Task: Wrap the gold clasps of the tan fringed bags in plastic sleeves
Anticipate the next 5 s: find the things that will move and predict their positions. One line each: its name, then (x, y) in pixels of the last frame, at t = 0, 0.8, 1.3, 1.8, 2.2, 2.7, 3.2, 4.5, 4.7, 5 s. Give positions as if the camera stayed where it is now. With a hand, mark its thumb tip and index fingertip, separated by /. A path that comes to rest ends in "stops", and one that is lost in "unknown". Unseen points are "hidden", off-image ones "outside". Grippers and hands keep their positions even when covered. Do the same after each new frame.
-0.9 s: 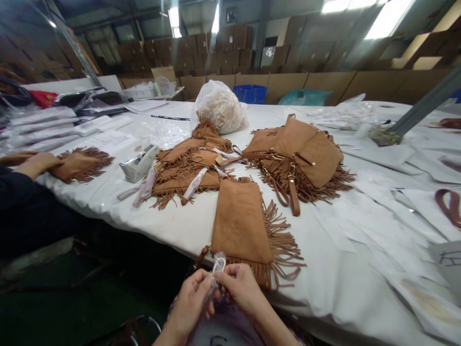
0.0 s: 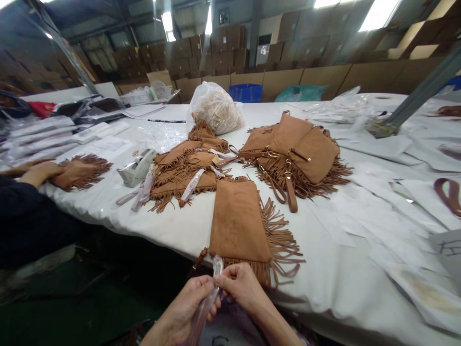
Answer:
tan fringed bag: (238, 222) (239, 222) (239, 225) (247, 217) (254, 218) (261, 222) (266, 222) (232, 230) stops
long clear plastic sleeve: (210, 293) (216, 277) (212, 287) (238, 282) (252, 290) hidden hidden (291, 289) stops
right hand: (214, 275)/(220, 288) (220, 277)/(225, 263) (211, 275)/(215, 264) (236, 262)/(240, 258) (249, 270)/(248, 264) (259, 276)/(254, 260) (269, 254)/(263, 249) (295, 243)/(285, 233) (307, 249)/(294, 246) (300, 248)/(295, 260)

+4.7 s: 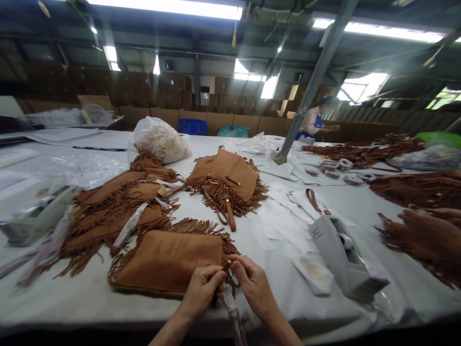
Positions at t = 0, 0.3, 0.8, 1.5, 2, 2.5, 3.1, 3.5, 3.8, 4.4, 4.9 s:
small translucent plastic sleeve: hidden hidden hidden (268, 243) (238, 265) (227, 262) (233, 258) (234, 258) (230, 261) (232, 270) (233, 304)
left hand: (228, 270)/(227, 284) (225, 272)/(228, 277) (226, 268)/(224, 278) (221, 261)/(220, 273) (218, 263)/(221, 268) (219, 264)/(219, 272) (221, 269)/(221, 280) (222, 271)/(222, 281) (222, 273)/(223, 283) (223, 280)/(223, 289) (204, 310)/(214, 309)
right hand: (236, 259)/(230, 260) (231, 261)/(229, 274) (243, 253)/(238, 262) (265, 241)/(268, 251) (238, 255)/(238, 259) (228, 259)/(225, 271) (238, 249)/(238, 254) (239, 251)/(238, 258) (234, 254)/(233, 263) (221, 277)/(220, 280) (206, 308)/(207, 305)

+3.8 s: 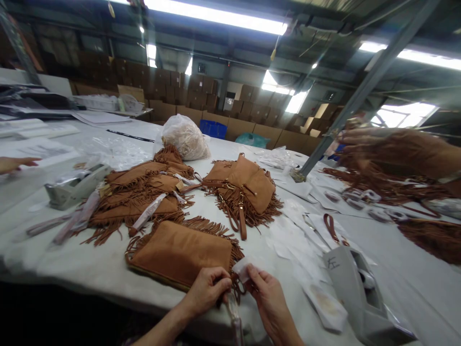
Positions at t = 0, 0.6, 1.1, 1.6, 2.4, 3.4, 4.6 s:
tan fringed bag: (184, 256) (185, 256) (183, 259) (181, 265) stops
small translucent plastic sleeve: (241, 270) (241, 279) (241, 314) outside outside outside outside
left hand: (232, 280)/(230, 290) (232, 287)/(230, 296) (211, 312)/(221, 314) outside outside (169, 335)/outside (184, 331)/outside
right hand: (247, 264)/(243, 273) (230, 284)/(228, 286) (214, 311)/(213, 307) outside/(164, 343) (195, 318)/(199, 321) (192, 315)/(202, 313) (190, 319)/(195, 321)

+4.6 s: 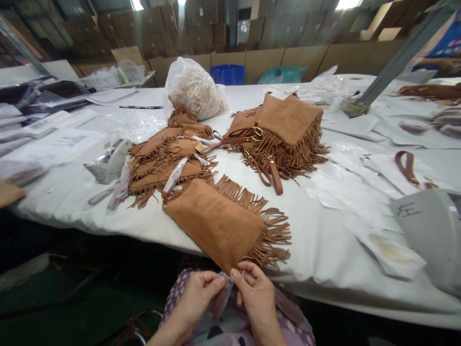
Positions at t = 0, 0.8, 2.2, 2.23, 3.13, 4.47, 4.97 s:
small translucent plastic sleeve: (220, 295) (216, 298) (218, 301) (218, 301) (212, 295) (212, 283) (218, 271)
left hand: (229, 276)/(226, 292) (231, 268)/(223, 278) (228, 266)/(226, 275) (228, 267)/(227, 277) (227, 272)/(223, 273) (216, 263)/(225, 282) (223, 267)/(224, 277)
right hand: (232, 267)/(238, 267) (242, 277)/(242, 275) (229, 269)/(238, 286) (229, 269)/(237, 286) (227, 271)/(229, 285) (223, 267)/(232, 282) (223, 268)/(225, 283)

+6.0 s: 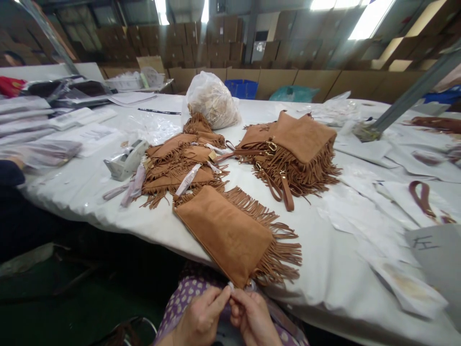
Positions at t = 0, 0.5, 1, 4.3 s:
small translucent plastic sleeve: (230, 287) (221, 298) (217, 306) (228, 292)
left hand: (217, 305)/(233, 288) (219, 306)/(236, 291) (184, 342)/(201, 331) (231, 290)/(230, 307)

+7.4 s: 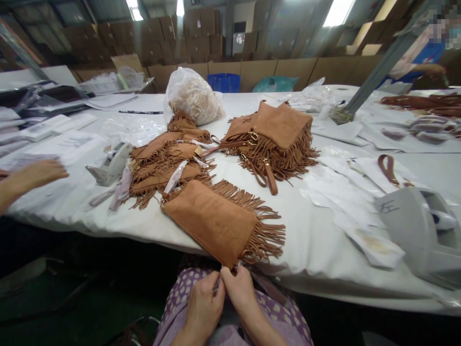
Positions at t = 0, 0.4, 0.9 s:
small translucent plastic sleeve: (217, 285) (216, 282) (219, 274)
left hand: (222, 277)/(227, 285) (223, 274)/(227, 274) (223, 269)/(222, 274)
right hand: (224, 267)/(221, 268) (223, 265)/(222, 266) (235, 277)/(236, 273)

